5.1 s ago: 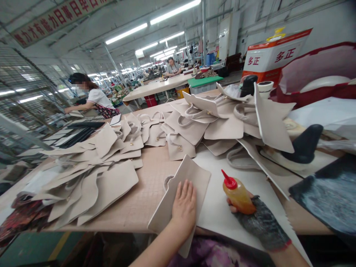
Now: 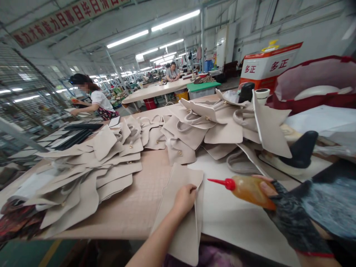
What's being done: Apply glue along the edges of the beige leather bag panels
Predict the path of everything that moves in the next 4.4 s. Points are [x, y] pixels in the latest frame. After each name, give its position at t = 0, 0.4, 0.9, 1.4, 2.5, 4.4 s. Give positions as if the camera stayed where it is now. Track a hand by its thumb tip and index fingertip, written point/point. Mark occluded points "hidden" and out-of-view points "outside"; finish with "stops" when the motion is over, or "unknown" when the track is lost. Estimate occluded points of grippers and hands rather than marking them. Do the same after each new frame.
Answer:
amber glue squeeze bottle with red nozzle: hidden [235, 190] [232, 185] [231, 186] [239, 231] [243, 201]
beige leather bag panel with handle: [180, 211] [179, 211] [179, 211] [179, 211] [180, 208] [190, 209]
left hand: [195, 192]/[198, 191] [195, 190]/[199, 192] [197, 191]/[200, 192] [197, 191]/[200, 192] [198, 190]/[200, 191] [192, 204]/[196, 197]

